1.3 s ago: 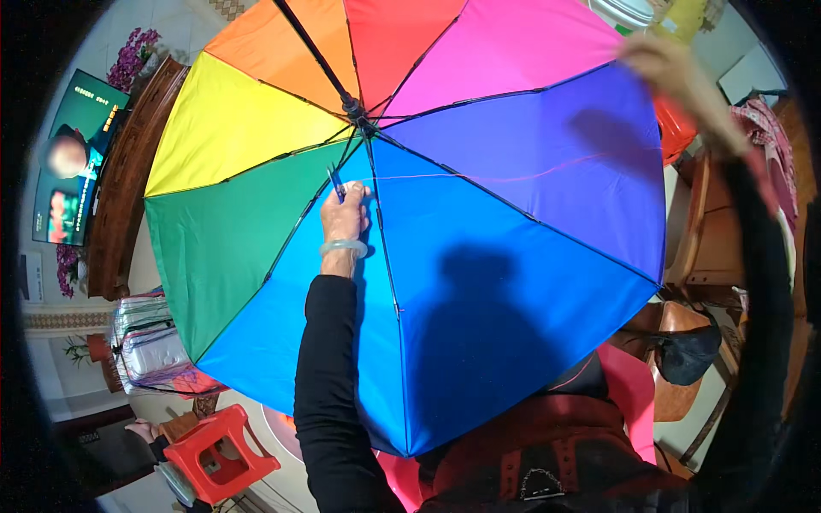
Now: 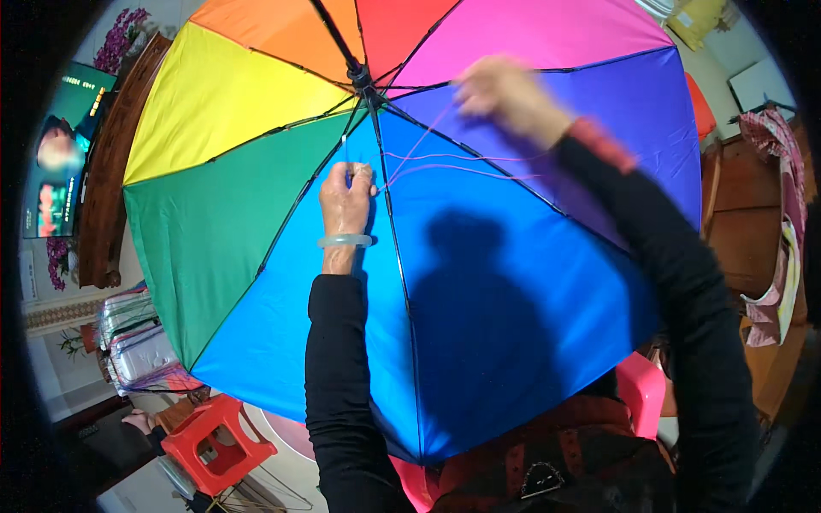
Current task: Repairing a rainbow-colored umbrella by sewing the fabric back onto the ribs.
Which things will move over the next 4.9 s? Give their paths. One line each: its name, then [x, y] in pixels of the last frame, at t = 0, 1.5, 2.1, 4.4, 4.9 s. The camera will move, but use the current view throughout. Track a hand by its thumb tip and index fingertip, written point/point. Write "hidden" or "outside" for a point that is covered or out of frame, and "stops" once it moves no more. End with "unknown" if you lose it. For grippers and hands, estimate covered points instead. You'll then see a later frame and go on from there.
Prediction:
small blue thread snips: [346, 159] [391, 152] [342, 162] [383, 193] [386, 190]
needle with pink thread: [436, 141] [509, 104] [516, 107] hidden hidden
left hand: [363, 167]/[363, 177] [396, 172]/[383, 168] [371, 162]/[372, 170] [366, 199]/[360, 199] [372, 190]/[364, 197]
right hand: [477, 78]/[474, 84] [563, 77]/[570, 73] [459, 155]/[456, 152] unknown

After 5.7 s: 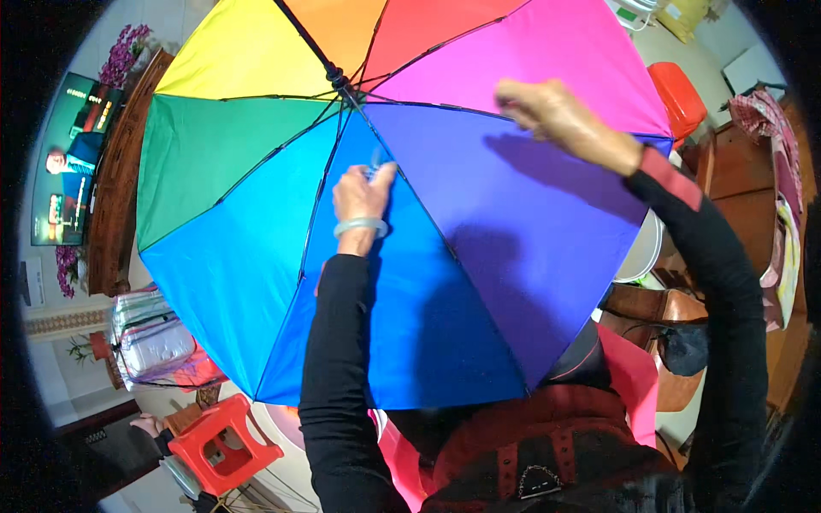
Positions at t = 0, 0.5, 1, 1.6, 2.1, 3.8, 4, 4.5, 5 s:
rainbow umbrella: [391, 144] [406, 164] [407, 202] [403, 199] [405, 204] [405, 162] [410, 163] [401, 199] [399, 198]
small blue thread snips: [373, 165] [352, 169] [357, 170] [341, 168] [341, 167] [353, 159] [355, 158] [357, 162] [367, 162]
needle with pink thread: [624, 162] [572, 175] [525, 188] [531, 192] [534, 193] [503, 152] [450, 145] [490, 145] [487, 143]
left hand: [389, 172]/[364, 171] [370, 173]/[364, 177] [368, 177]/[364, 169] [351, 181]/[347, 178] [353, 179]/[348, 180] [372, 165]/[365, 174] [370, 164]/[367, 170] [370, 172]/[367, 164] [363, 175]/[360, 170]
right hand: [515, 111]/[513, 107] [407, 147]/[407, 146] [388, 170]/[385, 169] [393, 162]/[389, 159] [388, 169]/[382, 165] [742, 81]/[733, 70] [484, 122]/[485, 124] [395, 167]/[396, 163] [392, 167]/[391, 162]

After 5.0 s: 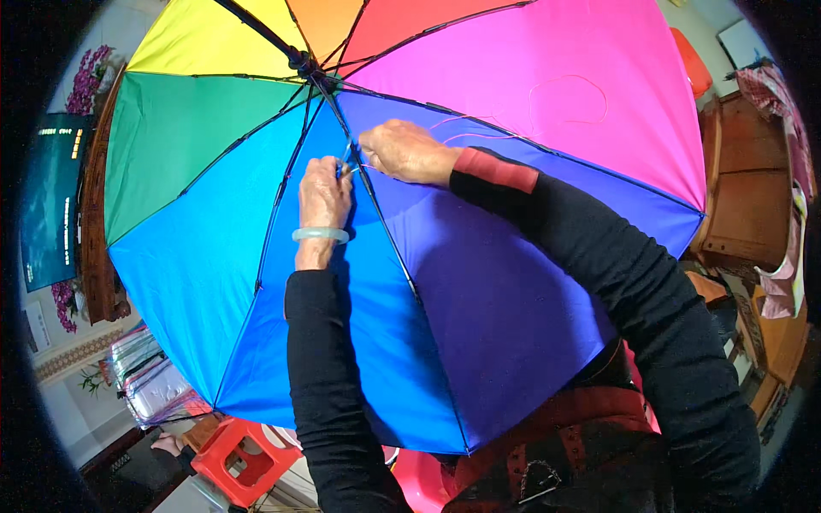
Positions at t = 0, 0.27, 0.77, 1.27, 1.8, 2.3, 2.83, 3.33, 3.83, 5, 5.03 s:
rainbow umbrella: [385, 195] [384, 196] [388, 198] [386, 191] [385, 165] [392, 144] [392, 147] [371, 118] [370, 148] [363, 126] [375, 135]
small blue thread snips: [344, 159] [327, 167] [343, 164] [345, 157] [340, 157] [354, 152] [319, 156] [305, 157] [324, 160] [358, 147] [362, 131]
needle with pink thread: [481, 123] [482, 125] [485, 125] [486, 125] [420, 182] [470, 159] [523, 139] [475, 127] [417, 134] [425, 119] [430, 110]
left hand: [341, 175]/[337, 170] [332, 181]/[327, 177] [349, 176]/[343, 171] [357, 169]/[350, 169] [356, 168]/[350, 168] [377, 168]/[361, 160] [353, 150]/[355, 158] [327, 155]/[333, 166] [339, 167]/[339, 178] [371, 162]/[354, 155] [374, 161]/[359, 153]
right hand: [373, 162]/[372, 156] [385, 172]/[379, 152] [386, 178]/[378, 153] [375, 140]/[381, 136] [409, 101]/[406, 109] unknown

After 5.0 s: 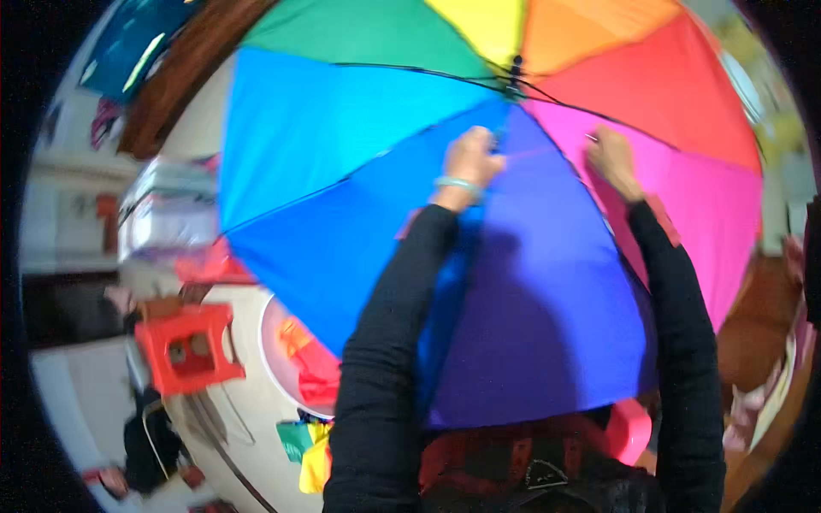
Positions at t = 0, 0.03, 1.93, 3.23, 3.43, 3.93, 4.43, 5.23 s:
rainbow umbrella: [507, 128] [510, 140] [494, 142] [504, 151] [505, 151] [505, 153] [506, 139] [515, 141]
small blue thread snips: [494, 141] [503, 131] [456, 127] [456, 125] [461, 133] [466, 153] [470, 173] [492, 162]
needle with pink thread: [545, 151] [551, 147] [515, 152] [561, 185] [545, 179] [525, 159] [599, 194] [569, 169]
left hand: [497, 157]/[487, 144] [498, 158]/[490, 145] [492, 134]/[489, 143] [469, 146]/[460, 144] [467, 147]/[459, 144] [460, 174]/[454, 156] [450, 185]/[451, 170] [475, 174]/[465, 171]

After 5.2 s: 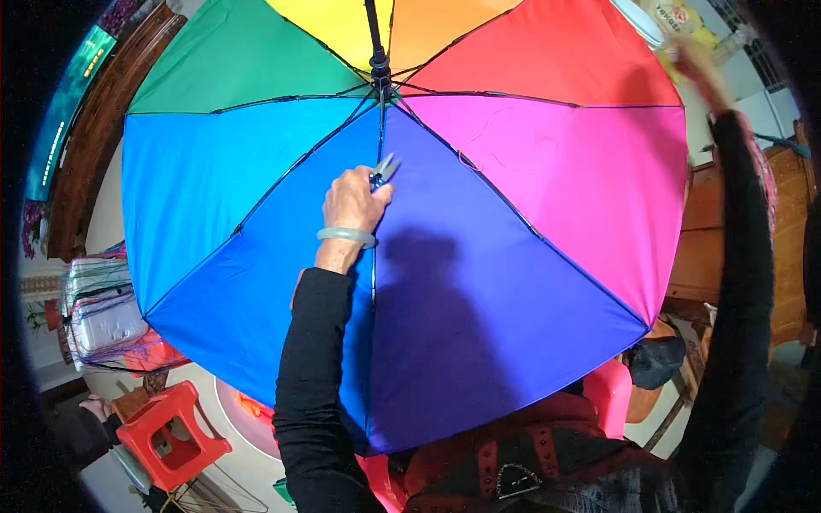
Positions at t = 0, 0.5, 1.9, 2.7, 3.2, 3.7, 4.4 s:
rainbow umbrella: [400, 144] [383, 160] [399, 213] [395, 213] [400, 213] [397, 214] [405, 211]
small blue thread snips: [382, 172] [335, 156] [351, 167] [337, 163] [349, 171] [341, 164] [350, 160]
needle with pink thread: [472, 151] hidden [547, 186] stops
left hand: [368, 189]/[358, 189] [352, 158]/[336, 157] [355, 177]/[353, 170] [346, 175]/[343, 176] [355, 177]/[351, 174] [352, 177]/[350, 179] [373, 172]/[363, 170]
right hand: [643, 50]/[637, 40] [669, 44]/[663, 56] [387, 171]/[384, 170] [390, 169]/[386, 168] [388, 171]/[385, 171] [388, 169]/[388, 171] [392, 163]/[394, 163]

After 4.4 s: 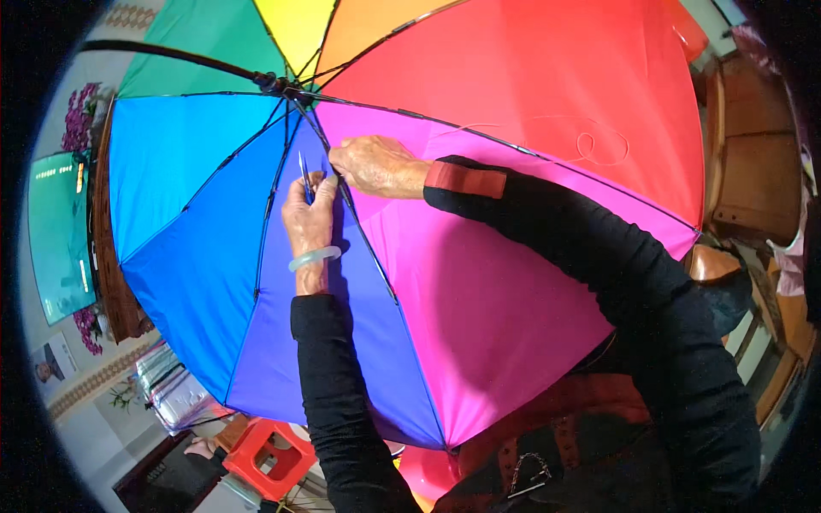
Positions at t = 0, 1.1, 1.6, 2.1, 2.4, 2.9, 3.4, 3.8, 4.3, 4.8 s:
rainbow umbrella: [385, 205] [357, 187] [354, 152] [363, 148] [370, 154] [376, 199] [372, 196] [371, 199] stops
small blue thread snips: [307, 180] [316, 176] [323, 166] [320, 165] [313, 175] [314, 175] [323, 170] [311, 180] stops
needle with pink thread: [539, 123] [565, 124] [557, 89] [538, 96] [568, 92] [498, 100] [489, 100] [483, 95] stops
left hand: [334, 180]/[325, 181] [333, 174]/[321, 173] [352, 171]/[330, 173] [340, 167]/[331, 172] [327, 176]/[326, 180] [329, 182]/[324, 176] [322, 179]/[315, 178] [317, 189]/[310, 189] stops

